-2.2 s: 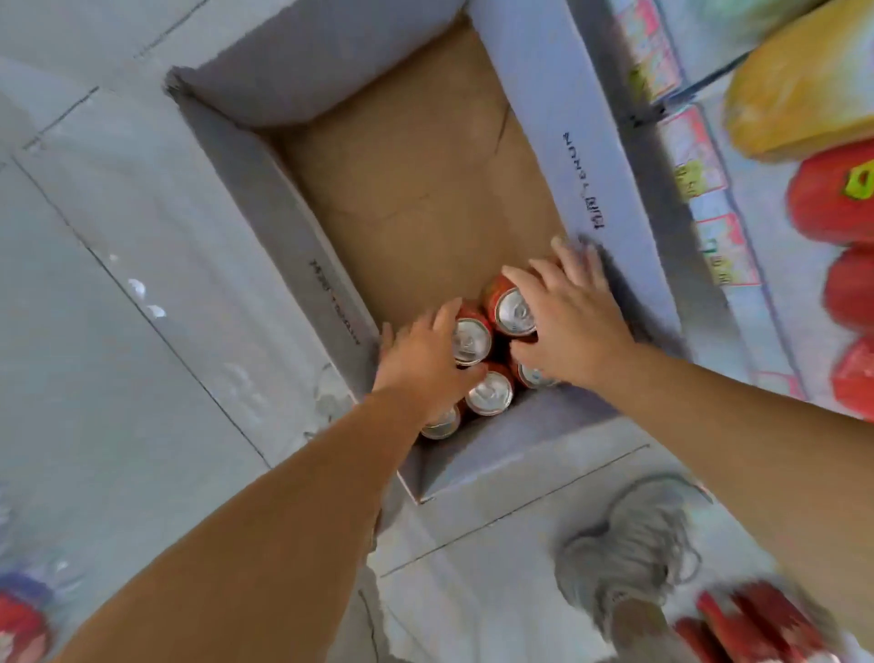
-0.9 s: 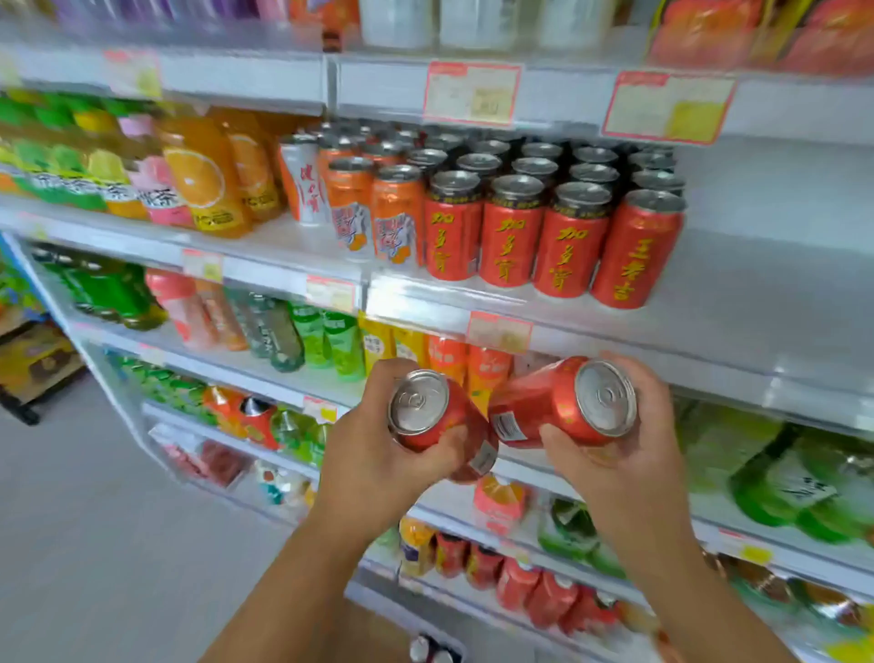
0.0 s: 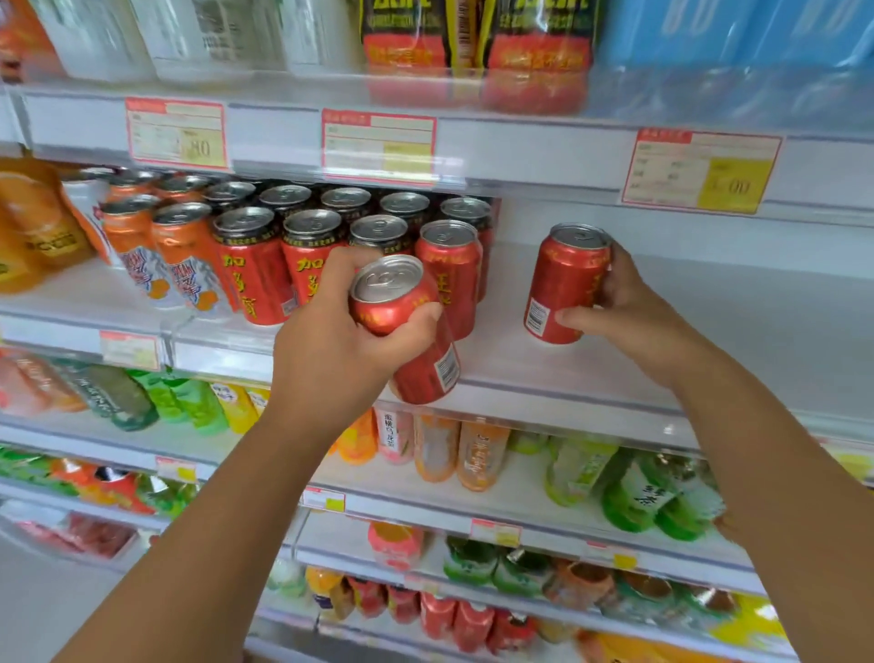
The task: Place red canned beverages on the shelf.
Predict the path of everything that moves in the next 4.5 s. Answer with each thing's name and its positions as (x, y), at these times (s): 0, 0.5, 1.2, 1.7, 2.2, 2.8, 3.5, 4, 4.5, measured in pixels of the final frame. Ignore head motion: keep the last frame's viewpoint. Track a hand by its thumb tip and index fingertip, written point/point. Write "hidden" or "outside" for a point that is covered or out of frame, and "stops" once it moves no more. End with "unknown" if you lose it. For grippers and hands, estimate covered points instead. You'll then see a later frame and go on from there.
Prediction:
red herbal tea can: (565, 284) (536, 248) (525, 214) (519, 214) (519, 214) hidden hidden hidden hidden
red herbal tea can: (406, 328) (421, 308) (429, 307) (487, 298) (531, 261) (522, 232) hidden hidden hidden
left hand: (437, 309)/(392, 268) (454, 283)/(411, 248) (472, 290)/(421, 244) (542, 290)/(472, 240) (467, 393)/(436, 347) (462, 390)/(432, 348) (249, 619)/(248, 594) outside outside
right hand: (546, 320)/(579, 242) (521, 275)/(552, 234) (516, 235)/(548, 215) (455, 353)/(474, 258) (512, 284)/(550, 233) (501, 247)/(541, 214) (307, 585)/(287, 572) outside outside

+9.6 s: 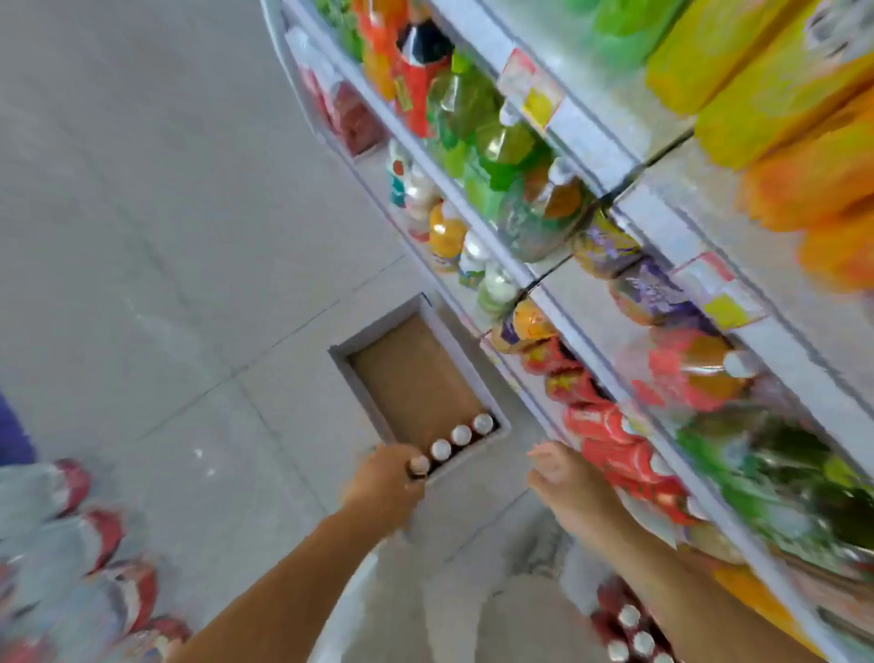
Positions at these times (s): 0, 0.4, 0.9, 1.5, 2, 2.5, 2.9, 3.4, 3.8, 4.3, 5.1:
red herbal tea can: (462, 435) (462, 435) (455, 436) (512, 370) hidden hidden hidden hidden hidden hidden hidden
red herbal tea can: (441, 450) (441, 450) (442, 447) (424, 381) hidden hidden hidden hidden hidden hidden hidden
left hand: (417, 480)/(425, 469) (431, 454)/(429, 451) (452, 457)/(438, 439) (441, 414)/(432, 360) unknown
right hand: (526, 478)/(521, 460) (463, 434)/(462, 428) (457, 451)/(454, 422) (498, 404)/(530, 350) unknown

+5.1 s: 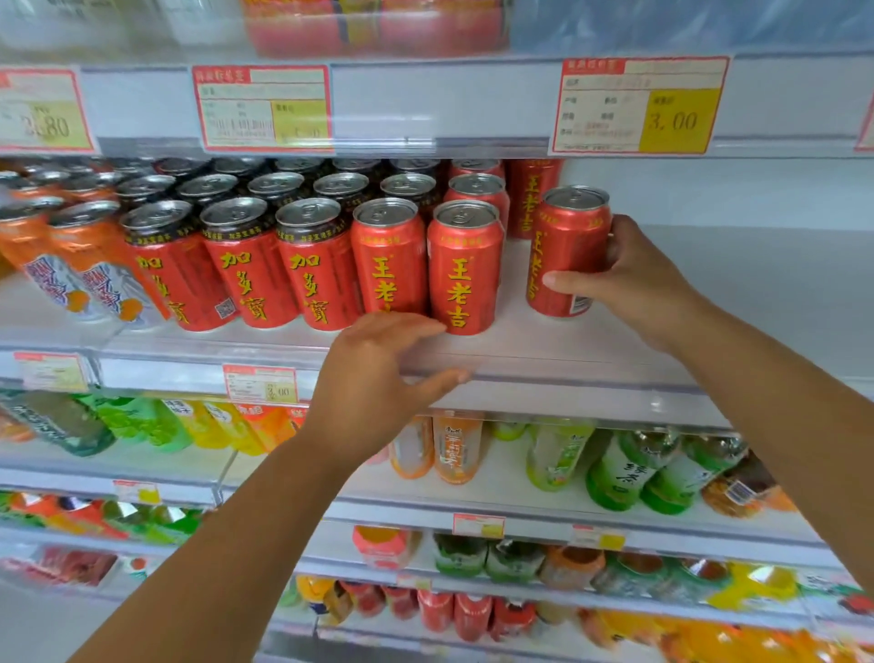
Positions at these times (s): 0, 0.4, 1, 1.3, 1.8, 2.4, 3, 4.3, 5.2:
red herbal tea can: (568, 253) (559, 245) (535, 216) (536, 214) hidden hidden hidden hidden (549, 190)
red herbal tea can: outside outside outside outside outside outside outside (198, 592) (594, 264)
red herbal tea can: outside outside outside outside outside outside outside (95, 644) (438, 345)
left hand: (468, 374)/(445, 331) (469, 385)/(449, 346) (469, 385)/(449, 346) (469, 388)/(449, 346) (260, 559)/(263, 535) outside outside (132, 656)/(128, 595) (473, 323)/(429, 298)
right hand: (541, 282)/(573, 226) (529, 265)/(578, 204) (524, 234)/(555, 203) (522, 245)/(555, 211) (383, 472)/(372, 458) outside outside (240, 599)/(268, 532) (551, 257)/(591, 206)

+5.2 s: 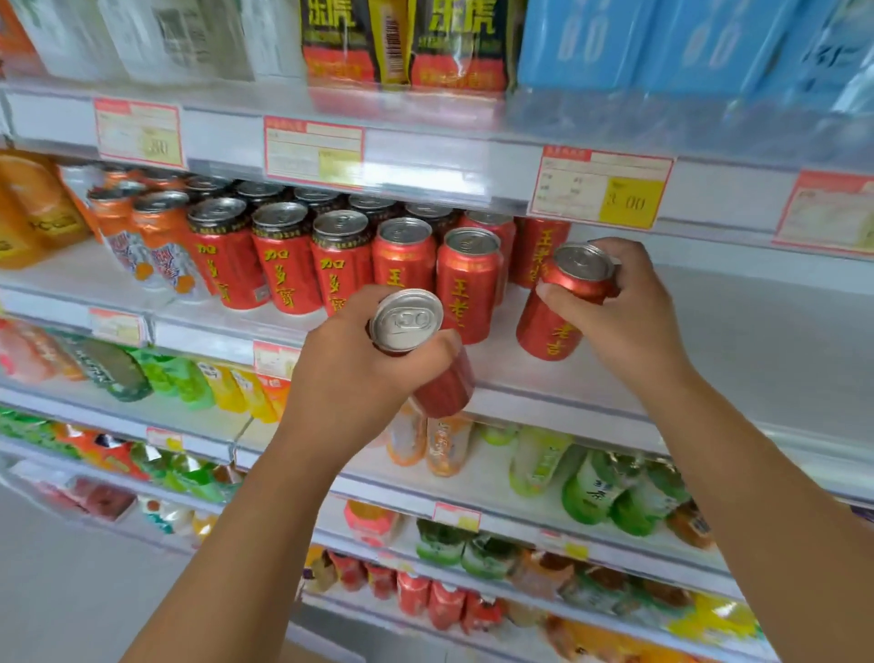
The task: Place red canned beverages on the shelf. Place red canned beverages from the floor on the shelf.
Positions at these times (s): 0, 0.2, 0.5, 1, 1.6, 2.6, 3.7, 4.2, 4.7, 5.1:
red herbal tea can: (564, 302) (558, 300) (546, 280) (553, 245) stops
red herbal tea can: (423, 351) (415, 352) (394, 348) (418, 342) (548, 301) (528, 297) hidden hidden hidden hidden
left hand: (456, 337)/(426, 312) (451, 334)/(424, 312) (428, 330)/(410, 306) (446, 319)/(430, 300) (494, 342)/(473, 308) (469, 399)/(450, 356) outside outside outside outside
right hand: (539, 288)/(582, 248) (537, 316)/(581, 248) (522, 300)/(570, 258) (544, 276)/(597, 241) (522, 330)/(566, 268) (519, 327)/(562, 283) outside outside outside outside

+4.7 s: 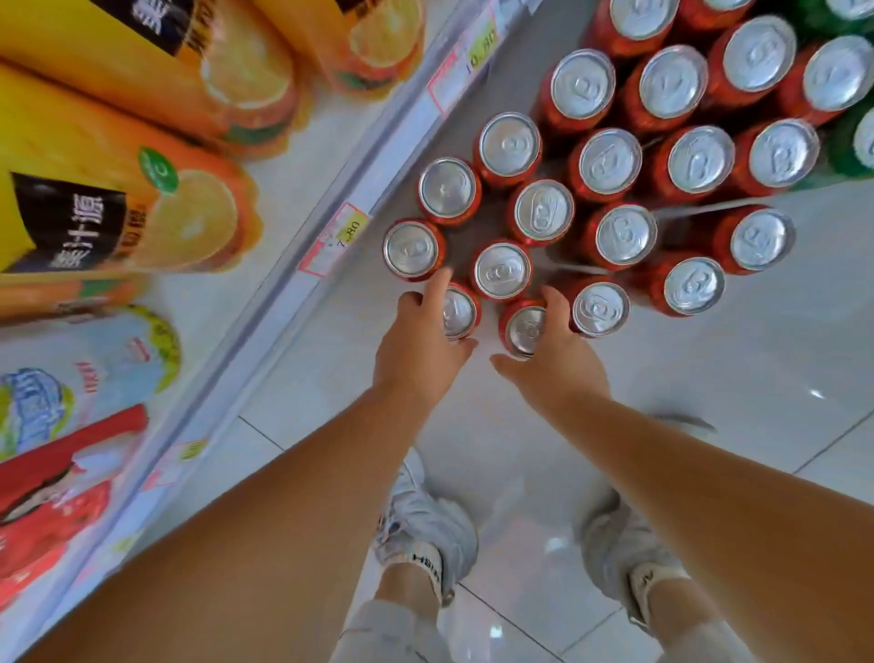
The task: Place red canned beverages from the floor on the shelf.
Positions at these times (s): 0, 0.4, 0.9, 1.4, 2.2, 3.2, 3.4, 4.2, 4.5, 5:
red herbal tea can: (524, 328) (574, 383) hidden hidden hidden hidden hidden hidden hidden hidden
red herbal tea can: (456, 310) (435, 368) hidden hidden hidden hidden hidden hidden hidden hidden
left hand: (476, 341)/(445, 268) (474, 407)/(420, 308) unknown
right hand: (496, 356)/(542, 290) (533, 407)/(593, 337) unknown

